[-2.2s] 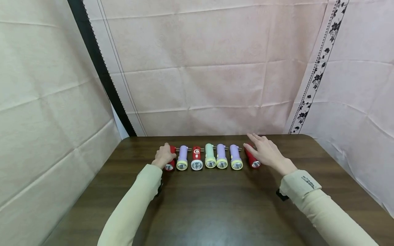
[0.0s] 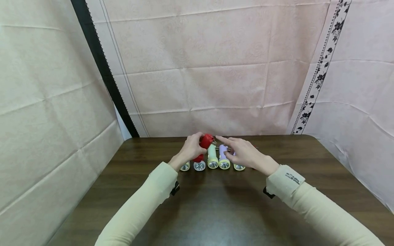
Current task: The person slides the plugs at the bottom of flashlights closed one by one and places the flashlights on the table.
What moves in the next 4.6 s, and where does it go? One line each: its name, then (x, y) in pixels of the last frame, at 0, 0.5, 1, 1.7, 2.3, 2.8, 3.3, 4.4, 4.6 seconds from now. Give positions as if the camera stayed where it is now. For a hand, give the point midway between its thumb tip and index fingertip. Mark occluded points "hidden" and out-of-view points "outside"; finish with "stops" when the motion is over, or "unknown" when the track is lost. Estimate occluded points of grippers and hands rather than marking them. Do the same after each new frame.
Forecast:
plain red flashlight: (204, 146) (205, 146) (207, 148) (208, 147) (213, 150) (211, 143) (187, 143) (178, 157) (178, 156)
left hand: (205, 144) (208, 144) (211, 144) (213, 146) (215, 147) (204, 140) (179, 142) (175, 152) (175, 153)
right hand: (219, 145) (219, 145) (222, 144) (222, 144) (222, 145) (221, 141) (230, 141) (230, 144) (230, 144)

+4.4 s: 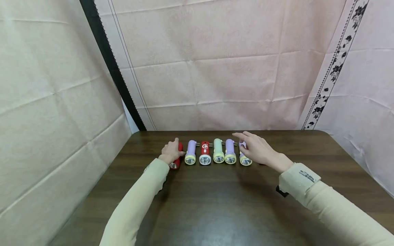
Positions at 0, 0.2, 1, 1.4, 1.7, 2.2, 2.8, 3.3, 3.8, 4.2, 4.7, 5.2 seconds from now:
purple flashlight with yellow rim: (191, 152) (191, 152) (189, 154) (190, 154) (190, 151) (189, 142) (203, 139) (208, 140) (210, 141) (210, 147) stops
left hand: (180, 147) (180, 147) (191, 145) (193, 146) (191, 143) (193, 137) (207, 137) (210, 139) (213, 139) (214, 141) stops
right hand: (235, 140) (235, 140) (237, 141) (238, 141) (239, 139) (238, 135) (232, 138) (227, 144) stops

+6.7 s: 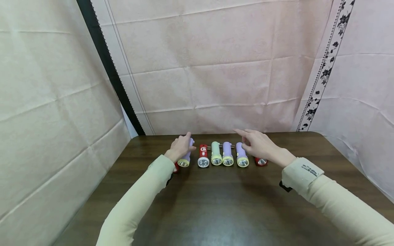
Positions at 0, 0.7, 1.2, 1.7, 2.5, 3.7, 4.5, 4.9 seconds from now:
red flashlight with white logo: (203, 156) (203, 156) (203, 156) (203, 156) (203, 156) (207, 139) (211, 140) (212, 140)
left hand: (192, 143) (192, 150) (192, 153) (193, 151) (204, 150) (206, 141) (212, 143) (215, 143)
right hand: (236, 136) (239, 139) (240, 139) (239, 140) (241, 141) (233, 141) (226, 146) (226, 146)

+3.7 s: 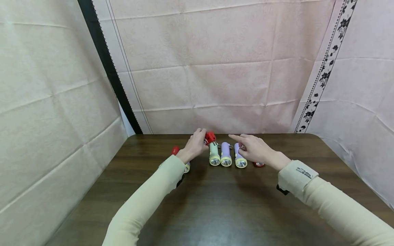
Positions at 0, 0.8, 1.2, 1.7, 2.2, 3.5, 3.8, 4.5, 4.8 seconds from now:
red flashlight with white logo: (208, 140) (213, 141) (214, 141) (216, 141) (217, 142) (209, 145) (202, 154) (199, 161) (199, 162)
left hand: (205, 142) (211, 143) (214, 143) (216, 143) (216, 144) (211, 143) (207, 144) (201, 152) (201, 154)
right hand: (232, 142) (225, 147) (225, 147) (227, 145) (226, 145) (223, 141) (228, 143) (232, 145) (233, 145)

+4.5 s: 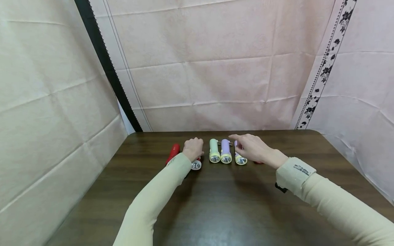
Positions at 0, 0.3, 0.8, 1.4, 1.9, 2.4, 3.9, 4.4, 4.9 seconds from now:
mint green flashlight: (214, 150) (214, 150) (214, 150) (215, 153) (214, 148) (216, 136) (218, 140) (219, 142) (215, 142)
left hand: (201, 150) (200, 152) (201, 148) (216, 143) (214, 143) (217, 135) (219, 141) (220, 143) (217, 139)
right hand: (231, 142) (233, 142) (234, 144) (235, 148) (238, 146) (236, 138) (229, 145) (229, 144) (230, 140)

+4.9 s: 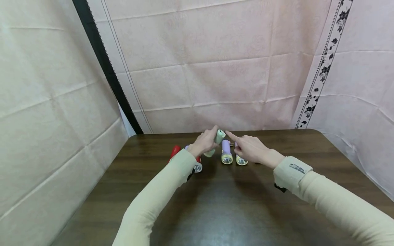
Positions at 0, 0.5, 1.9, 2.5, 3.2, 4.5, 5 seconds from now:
mint green flashlight: (215, 142) (209, 157) hidden (208, 163) stops
purple flashlight with yellow rim: (226, 152) (226, 152) (227, 153) (223, 148) (223, 138) (224, 142) (225, 143)
left hand: (217, 139) (214, 143) (226, 144) (223, 145) (223, 138) (224, 142) (224, 144)
right hand: (230, 140) (234, 142) (240, 145) (243, 146) (242, 141) (236, 146) (236, 145)

